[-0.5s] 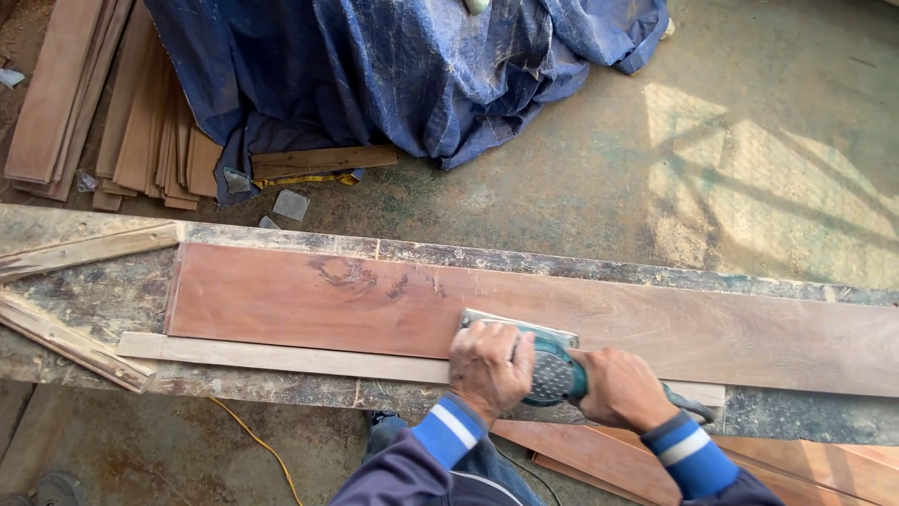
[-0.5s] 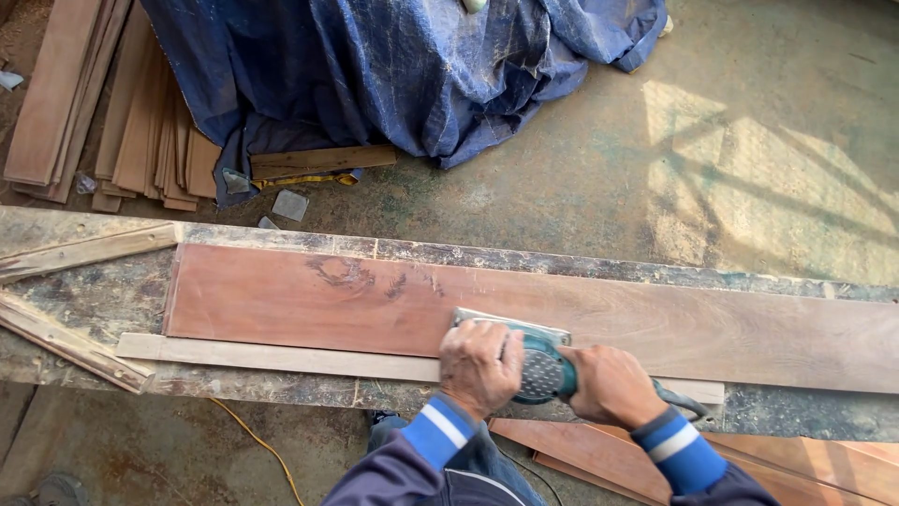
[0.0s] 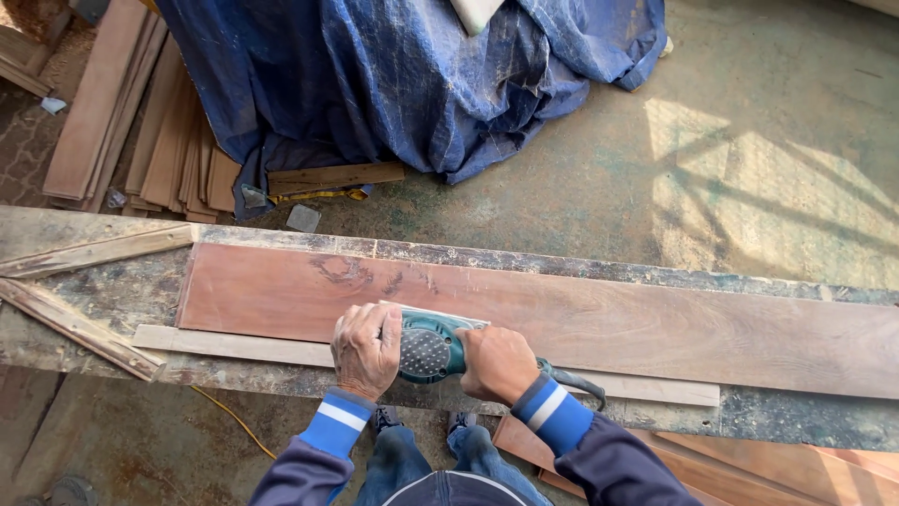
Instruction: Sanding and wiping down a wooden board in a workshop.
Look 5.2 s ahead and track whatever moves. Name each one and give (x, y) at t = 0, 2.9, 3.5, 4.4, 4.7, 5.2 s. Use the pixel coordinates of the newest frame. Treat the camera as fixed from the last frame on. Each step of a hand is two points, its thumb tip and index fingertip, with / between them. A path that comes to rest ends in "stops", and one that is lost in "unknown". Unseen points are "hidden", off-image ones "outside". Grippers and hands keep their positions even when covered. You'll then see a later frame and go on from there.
teal electric sander: (428, 349) hidden (771, 359) stops
larger blue-grey sandpaper piece: hidden (5, 205) (360, 348) (473, 357) (457, 351) (456, 275)
smaller folded grey sandpaper piece: hidden hidden (321, 381) (493, 394) (476, 387) (569, 365)
left hand: (397, 313)/(396, 318) outside (339, 328)/(354, 322) (475, 334)/(487, 311) (464, 320)/(465, 321) (429, 285)/(423, 253)
right hand: (477, 369)/(466, 345) (337, 397)/(353, 371) (342, 375)/(360, 357) (506, 361)/(509, 348) (491, 372)/(491, 357) (567, 384)/(596, 378)

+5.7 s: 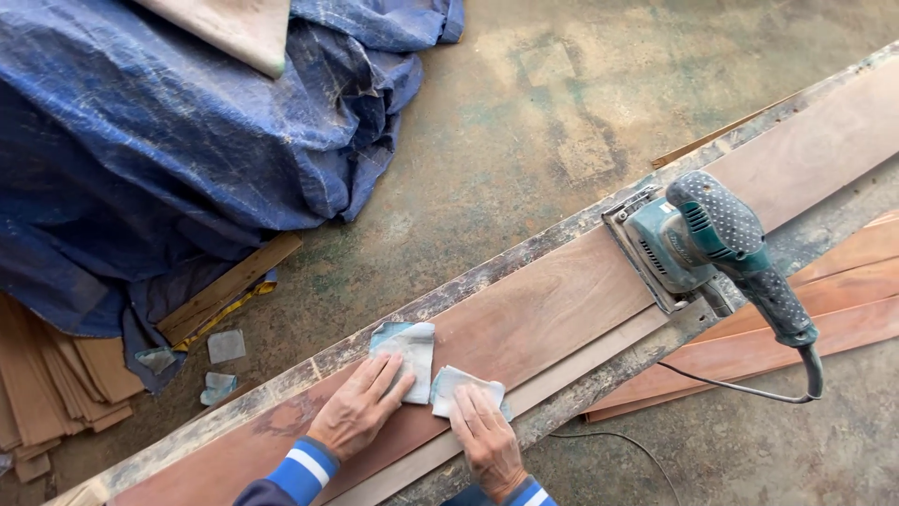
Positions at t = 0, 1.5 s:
larger blue-grey sandpaper piece: (403, 358) (425, 400)
smaller folded grey sandpaper piece: (465, 392) (533, 336)
left hand: (386, 402)/(407, 367) (409, 429)/(435, 400)
right hand: (469, 406)/(465, 388) (517, 369)/(522, 353)

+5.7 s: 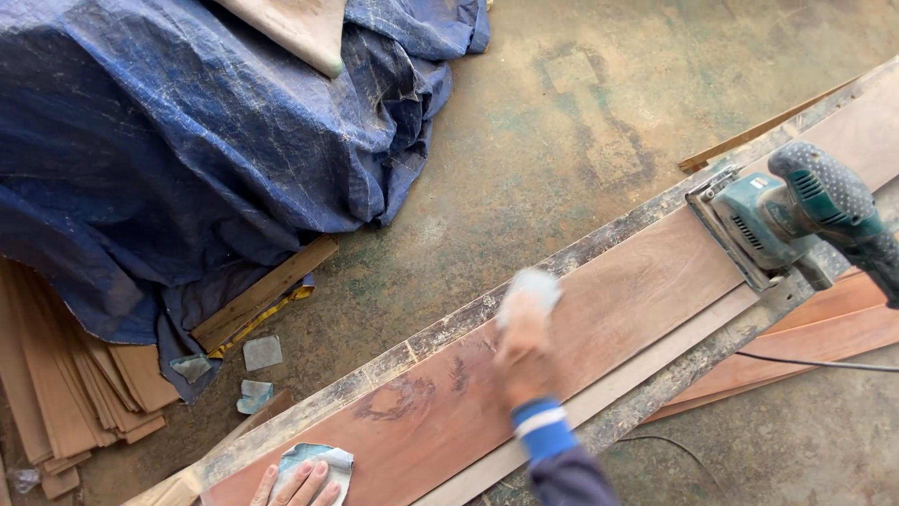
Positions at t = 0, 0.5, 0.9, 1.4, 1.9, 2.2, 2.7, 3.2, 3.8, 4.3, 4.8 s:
larger blue-grey sandpaper piece: (315, 474) (312, 469) (310, 468) (304, 471) (299, 471) (516, 407) (371, 453) (372, 463) (373, 459) (619, 305) (444, 439)
smaller folded grey sandpaper piece: (530, 297) (607, 270) (543, 364) (554, 361) (541, 372) (660, 289) (483, 422) (464, 430) (457, 408) (689, 241) (573, 366)
left hand: (318, 498)/(333, 484) (320, 498)/(332, 480) (321, 496)/(331, 475) (315, 501)/(325, 478) outside/(320, 478) (516, 454)/(538, 401) (373, 491)/(390, 452) outside/(395, 459) (376, 495)/(391, 458) (618, 350)/(630, 303) (428, 474)/(463, 437)
right hand: (503, 322)/(517, 309) (586, 289)/(586, 280) (609, 325)/(612, 316) (544, 380)/(549, 371) (529, 399)/(532, 396) (638, 307)/(640, 289) (498, 441)/(490, 416) (488, 449)/(477, 422) (472, 429)/(459, 411) (672, 267)/(670, 244) (571, 397)/(560, 373)

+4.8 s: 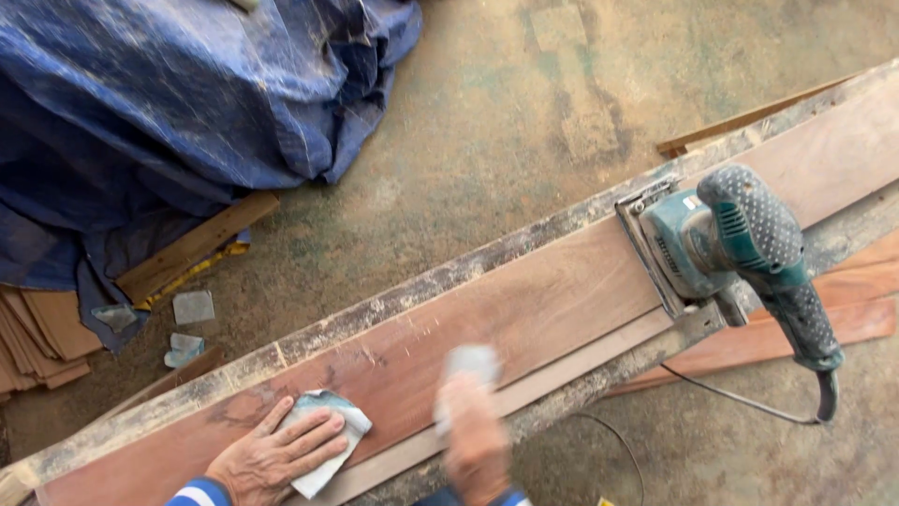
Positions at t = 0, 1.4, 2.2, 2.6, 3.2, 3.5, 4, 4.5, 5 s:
larger blue-grey sandpaper piece: (326, 437) (275, 440) (275, 437) (277, 439) (275, 437) (278, 439) (271, 440) (279, 438) (377, 427)
smaller folded grey sandpaper piece: (468, 379) (499, 392) (449, 387) (411, 427) (460, 358) (360, 419) (337, 427) (337, 413) (428, 341)
left hand: (305, 472)/(344, 439) (272, 478)/(293, 436) (268, 474)/(289, 435) (271, 479)/(291, 437) (267, 473)/(293, 434) (269, 474)/(292, 436) (271, 482)/(286, 439) (268, 474)/(291, 434) (354, 461)/(392, 425)
right hand: (458, 413)/(452, 385) (465, 415)/(476, 395) (436, 409)/(446, 390) (403, 454)/(401, 428) (450, 377)/(461, 361) (359, 438)/(356, 413) (320, 470)/(315, 438) (342, 442)/(331, 407) (424, 377)/(411, 348)

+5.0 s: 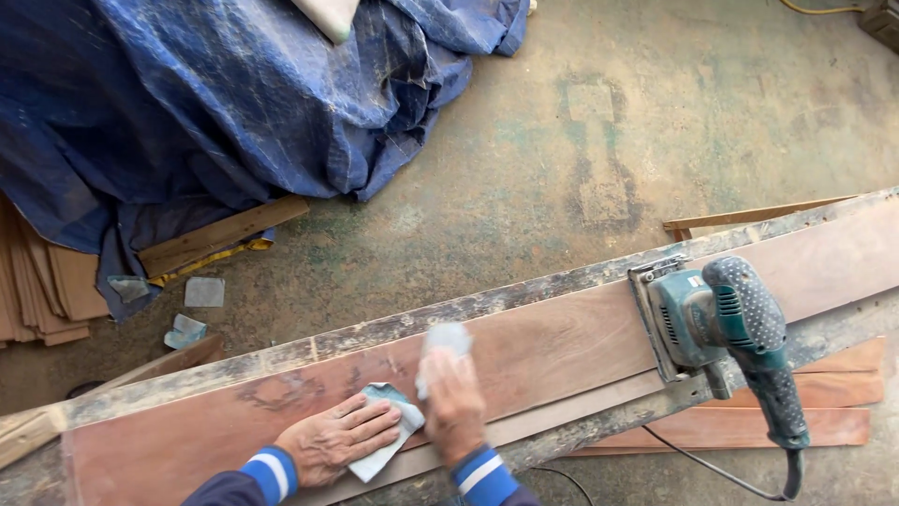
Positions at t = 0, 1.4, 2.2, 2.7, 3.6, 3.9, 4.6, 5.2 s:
larger blue-grey sandpaper piece: (382, 427) (438, 429) (520, 365) (463, 363) (300, 401) (295, 399) stops
smaller folded grey sandpaper piece: (445, 353) (618, 296) (609, 291) (609, 298) (489, 310) (464, 305) (592, 305) (575, 343)
left hand: (355, 455)/(396, 427) (409, 455)/(452, 427) (505, 390)/(528, 362) (453, 389)/(467, 352) (316, 434)/(311, 386) stops
right hand: (436, 386)/(429, 356) (598, 325)/(598, 296) (594, 318)/(591, 294) (593, 317)/(592, 297) (467, 337)/(466, 318) (456, 341)/(449, 318) (562, 327)/(560, 323) (555, 356)/(555, 348)

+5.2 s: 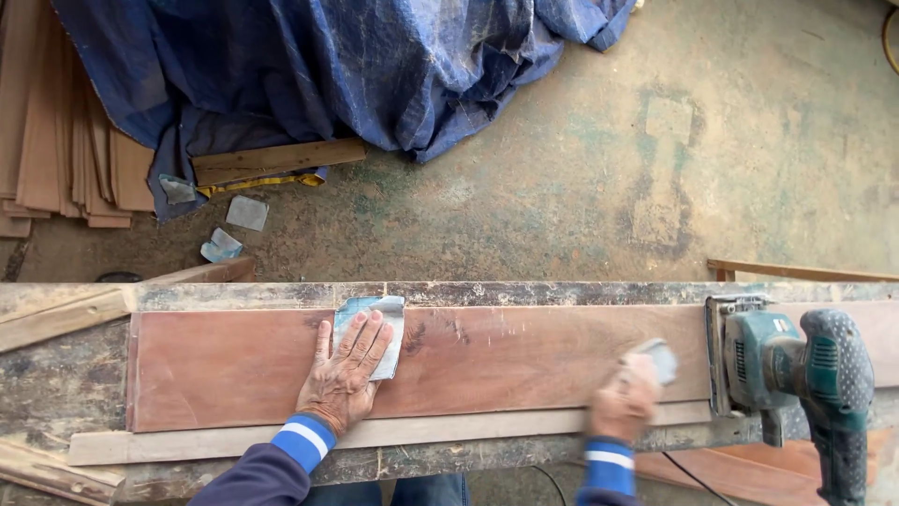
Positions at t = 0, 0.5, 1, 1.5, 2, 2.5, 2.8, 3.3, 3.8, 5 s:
larger blue-grey sandpaper piece: (368, 336) (371, 331) (539, 373) (560, 355) (488, 353) (139, 350) (135, 358) (128, 353) (136, 354) (128, 355)
smaller folded grey sandpaper piece: (649, 364) (664, 384) (685, 371) (700, 370) (674, 369) (385, 355) (446, 378) (478, 355) (258, 330) (311, 348)
left hand: (378, 374)/(388, 325) (379, 368)/(390, 323) (543, 411)/(547, 363) (548, 389)/(574, 349) (485, 393)/(498, 340) (202, 361)/(150, 330) (194, 367)/(129, 336) (188, 369)/(125, 336) (192, 367)/(133, 333) (191, 373)/(125, 339)
right hand: (625, 371)/(624, 363) (619, 390)/(620, 379) (666, 389)/(672, 371) (684, 389)/(687, 372) (653, 392)/(658, 371) (424, 397)/(375, 376) (461, 409)/(436, 400) (490, 383)/(474, 379) (301, 368)/(244, 354) (340, 400)/(290, 372)

